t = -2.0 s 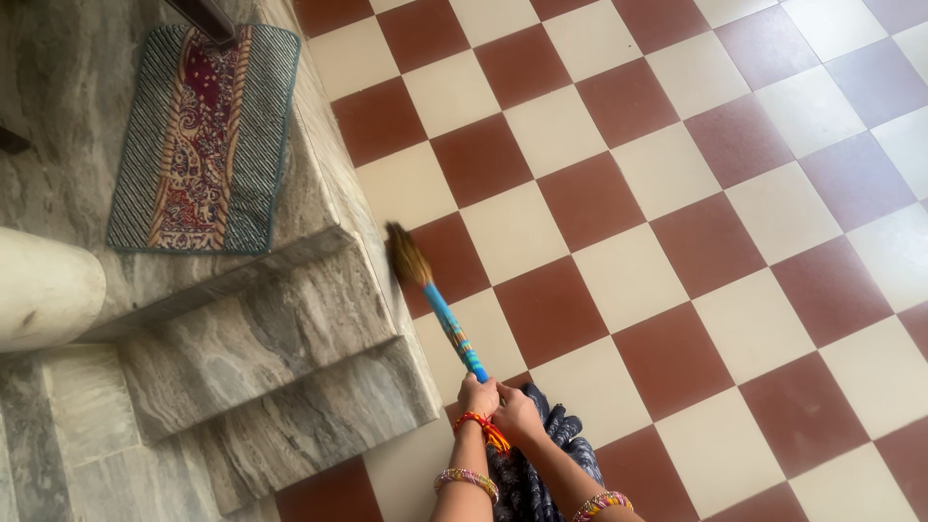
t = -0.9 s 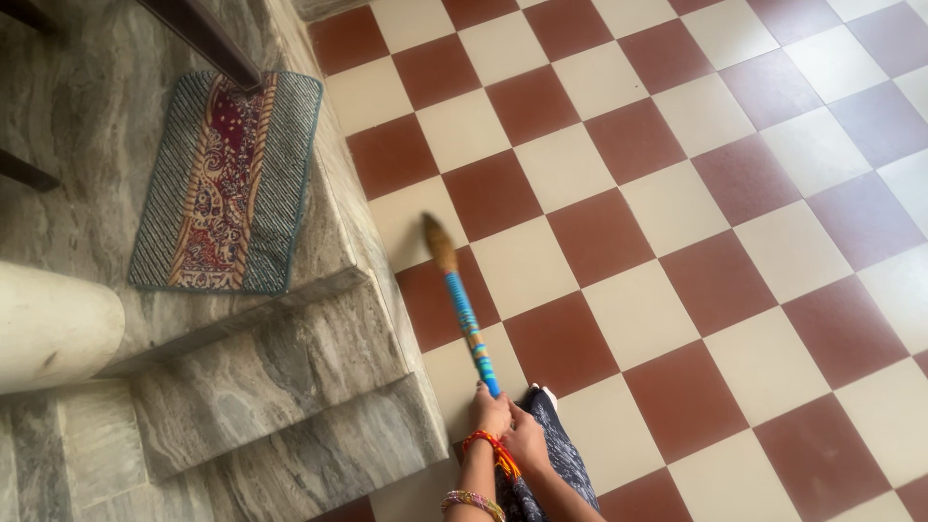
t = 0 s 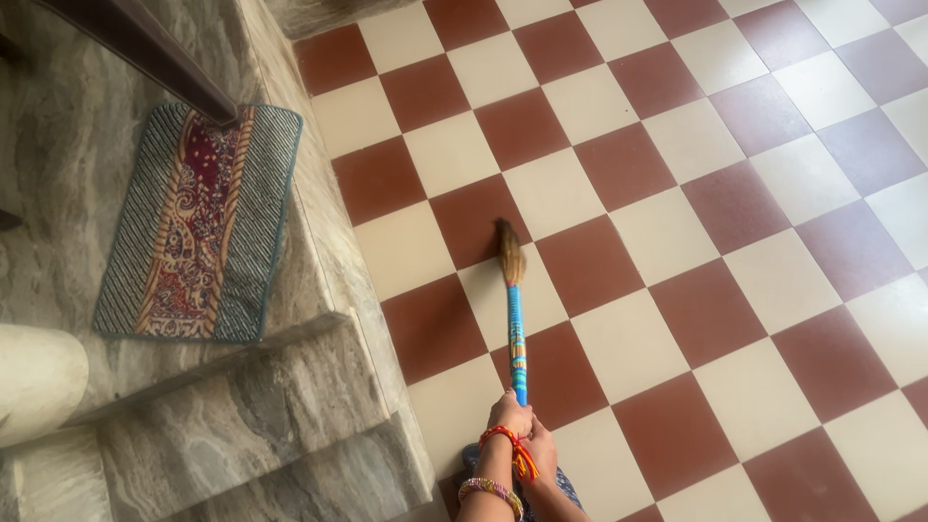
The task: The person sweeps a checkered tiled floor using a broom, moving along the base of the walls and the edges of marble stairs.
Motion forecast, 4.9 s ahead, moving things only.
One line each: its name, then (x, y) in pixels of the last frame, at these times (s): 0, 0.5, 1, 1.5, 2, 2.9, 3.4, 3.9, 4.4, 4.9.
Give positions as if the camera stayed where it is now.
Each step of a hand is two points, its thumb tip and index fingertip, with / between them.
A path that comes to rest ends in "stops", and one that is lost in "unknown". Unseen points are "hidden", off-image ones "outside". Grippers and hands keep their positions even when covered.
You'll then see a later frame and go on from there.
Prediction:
grass broom with blue handle: (515, 312) (445, 299) (427, 307) (492, 272) (423, 262) (479, 240) (456, 219) (409, 244) (455, 197) (403, 172)
left hand: (528, 406)/(510, 391) (493, 389)/(468, 378) (474, 384)/(464, 383) (499, 360)/(486, 352) (462, 350)/(445, 343) (492, 323)/(484, 320) (484, 307)/(464, 300) (462, 312)/(450, 316) (479, 274)/(470, 272) (436, 257)/(419, 254)
right hand: (508, 431)/(525, 412) (485, 421)/(495, 391) (462, 407)/(474, 389) (478, 376)/(497, 364) (448, 369)/(464, 350) (476, 341)/(487, 334) (470, 329)/(487, 311) (455, 326)/(462, 310) (461, 288)/(477, 280) (420, 271)/(438, 258)

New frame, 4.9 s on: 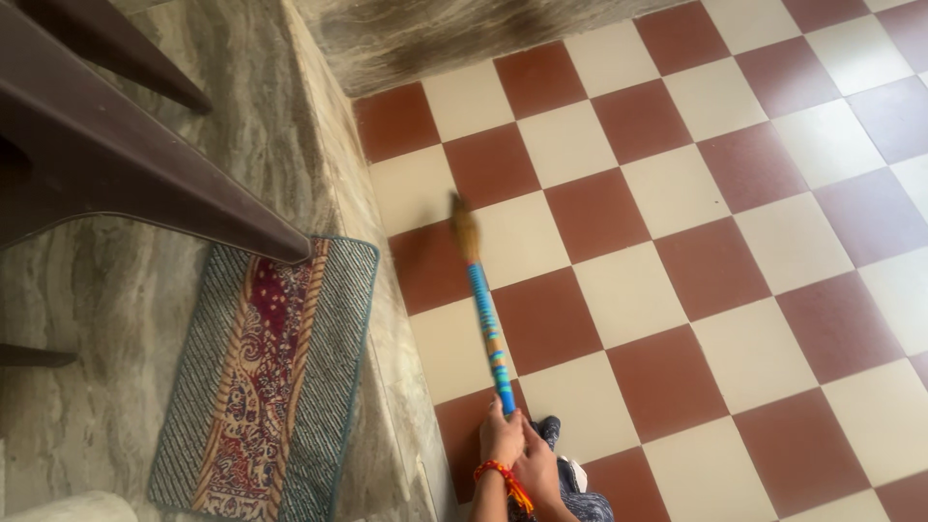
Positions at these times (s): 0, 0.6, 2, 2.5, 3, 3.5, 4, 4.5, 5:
grass broom with blue handle: (484, 302) (500, 315) (522, 238) (488, 202) (422, 224) (514, 182) (426, 160) (433, 175) (505, 137)
left hand: (517, 409)/(495, 394) (526, 412)/(513, 401) (537, 327)/(523, 317) (521, 289)/(507, 290) (480, 291)/(470, 300) (517, 266)/(507, 266) (469, 240)/(459, 249) (471, 248)/(462, 256) (510, 215)/(498, 220)
right hand: (505, 441)/(521, 415) (516, 434)/(523, 419) (523, 337)/(526, 333) (507, 310)/(517, 294) (471, 302)/(472, 292) (498, 274)/(506, 271) (450, 247)/(461, 238) (455, 254)/(462, 248) (487, 225)/(505, 221)

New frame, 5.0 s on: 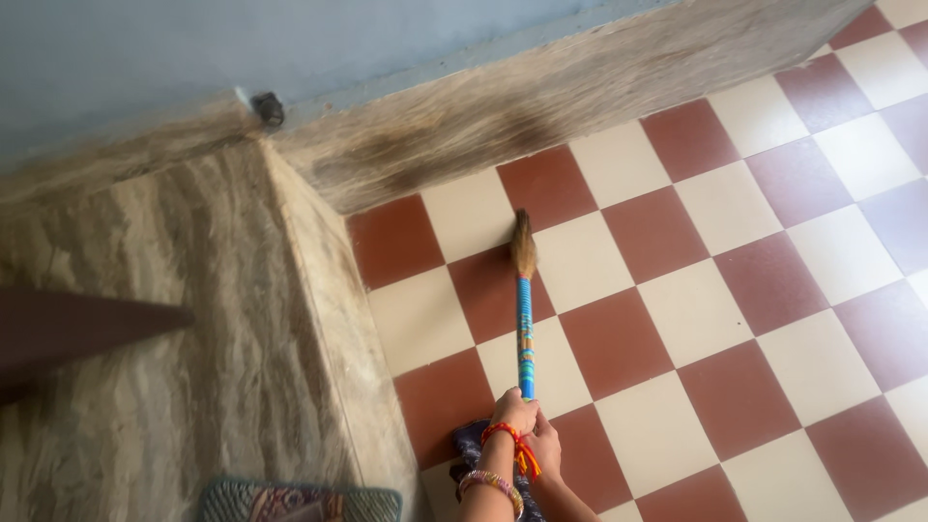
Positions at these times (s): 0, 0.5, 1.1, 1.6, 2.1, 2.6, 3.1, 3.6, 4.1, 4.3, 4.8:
grass broom with blue handle: (525, 304) (422, 298) (502, 268) (447, 248) (437, 252) (560, 225) (539, 212) (607, 209) (683, 215) (652, 191) (652, 233)
left hand: (536, 401)/(520, 398) (473, 373)/(465, 377) (516, 357)/(503, 357) (481, 336)/(472, 338) (486, 319)/(476, 329) (561, 312)/(549, 314) (569, 295)/(558, 298) (595, 295)/(582, 297) (628, 285)/(618, 284) (610, 276)/(605, 279) (617, 296)/(606, 297)
right hand: (513, 423)/(530, 405) (466, 402)/(472, 377) (491, 369)/(503, 359) (462, 352)/(479, 334) (476, 333)/(482, 321) (542, 315)/(556, 310) (570, 297)/(574, 285) (590, 289)/(599, 287) (621, 274)/(640, 278) (609, 269)/(627, 269) (590, 302)/(602, 306)

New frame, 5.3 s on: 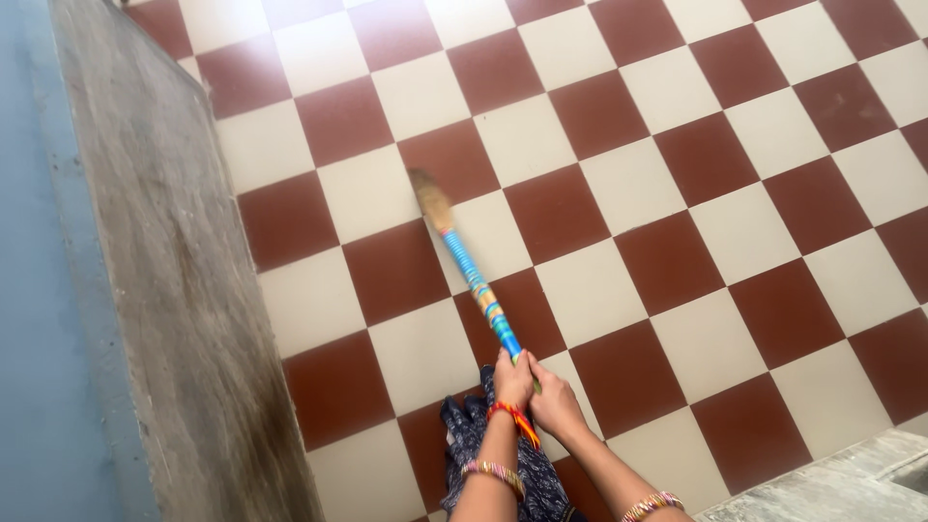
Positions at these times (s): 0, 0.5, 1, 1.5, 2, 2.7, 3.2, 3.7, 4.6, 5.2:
grass broom with blue handle: (467, 265) (493, 297) (587, 231) (654, 315) (567, 208) (693, 291) (653, 225) (675, 181) (742, 252) (747, 169)
left hand: (523, 350)/(515, 350) (557, 361)/(550, 373) (595, 325)/(581, 321) (578, 369)/(567, 360) (535, 293)/(519, 293) (598, 340)/(585, 330) (588, 299)/(572, 294) (613, 271)/(594, 265) (668, 285)/(640, 285) (684, 243)/(655, 244)
right hand: (526, 383)/(528, 352) (558, 395)/(555, 372) (585, 356)/(598, 327) (589, 369)/(570, 357) (522, 287)/(526, 281) (605, 334)/(583, 318) (605, 287)/(585, 281) (622, 259)/(619, 260) (664, 272)/(652, 269) (698, 215)/(690, 222)

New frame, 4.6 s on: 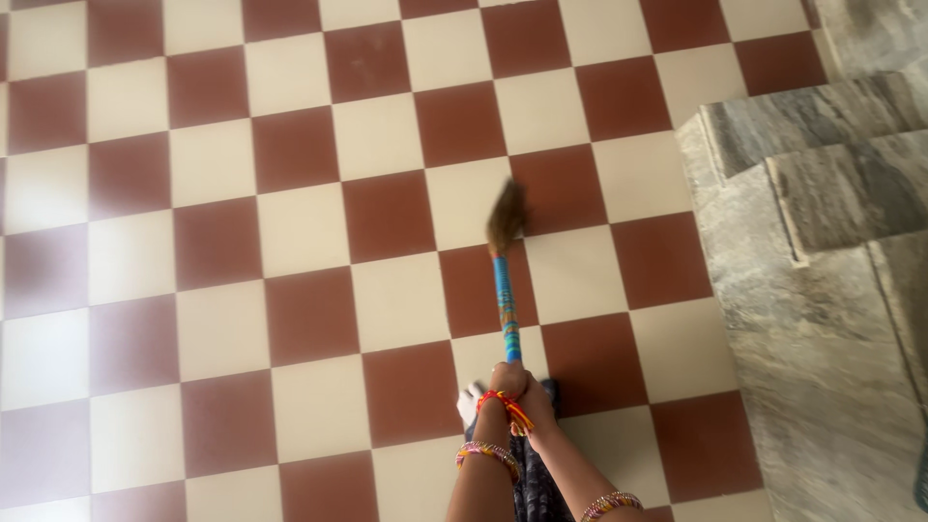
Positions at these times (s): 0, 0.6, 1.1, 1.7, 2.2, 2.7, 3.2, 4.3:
grass broom with blue handle: (503, 274) (421, 255) (554, 231) (449, 197) (492, 166) (561, 160) (434, 142) (490, 92)
left hand: (522, 359)/(513, 374) (483, 335)/(474, 348) (547, 321)/(536, 332) (492, 268)/(488, 292) (527, 264)/(512, 273) (557, 252)/(545, 261) (477, 224)/(475, 239) (520, 173)/(518, 187)
right hand: (512, 381)/(505, 382) (466, 358)/(468, 352) (532, 329)/(530, 322) (484, 281)/(479, 285) (510, 268)/(516, 260) (546, 242)/(539, 245) (466, 221)/(467, 222) (509, 176)/(510, 173)

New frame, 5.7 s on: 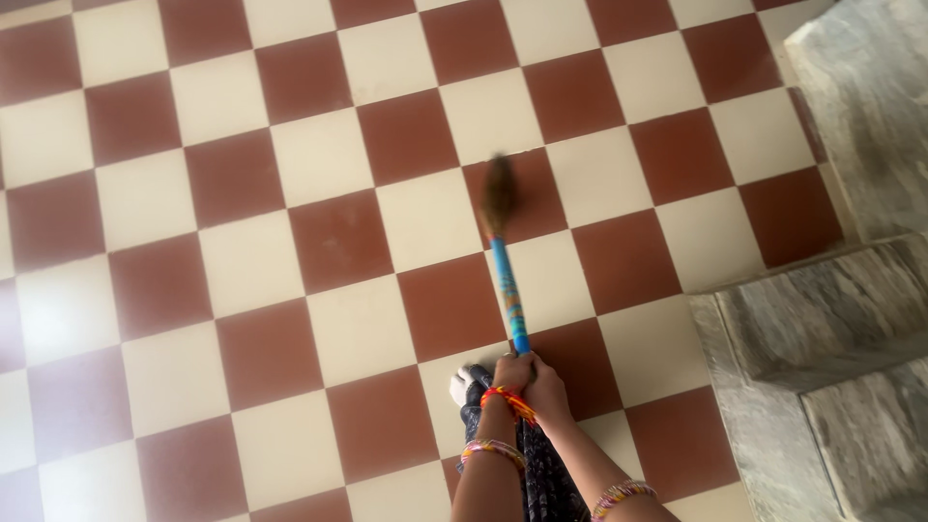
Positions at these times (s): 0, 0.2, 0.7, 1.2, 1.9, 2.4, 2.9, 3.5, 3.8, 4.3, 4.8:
grass broom with blue handle: (502, 257) (438, 259) (384, 254) (511, 204) (371, 242) (487, 130) (492, 136) (377, 133) (416, 95) (491, 73) (384, 70)
left hand: (533, 348)/(527, 356) (493, 337)/(497, 340) (463, 333)/(464, 337) (536, 300)/(524, 311) (453, 288)/(457, 303) (523, 229)/(514, 241) (529, 222)/(522, 235) (446, 191)/(452, 206) (471, 172)/(472, 187) (512, 146)/(505, 164) (449, 125)/(452, 143)
right hand: (519, 369)/(523, 358) (488, 363)/(493, 352) (462, 356)/(465, 329) (516, 317)/(521, 302) (457, 306)/(453, 292) (506, 241)/(515, 228) (514, 228)/(517, 221) (445, 197)/(444, 192) (465, 181)/(469, 171) (502, 152)/(492, 159) (441, 133)/(441, 137)

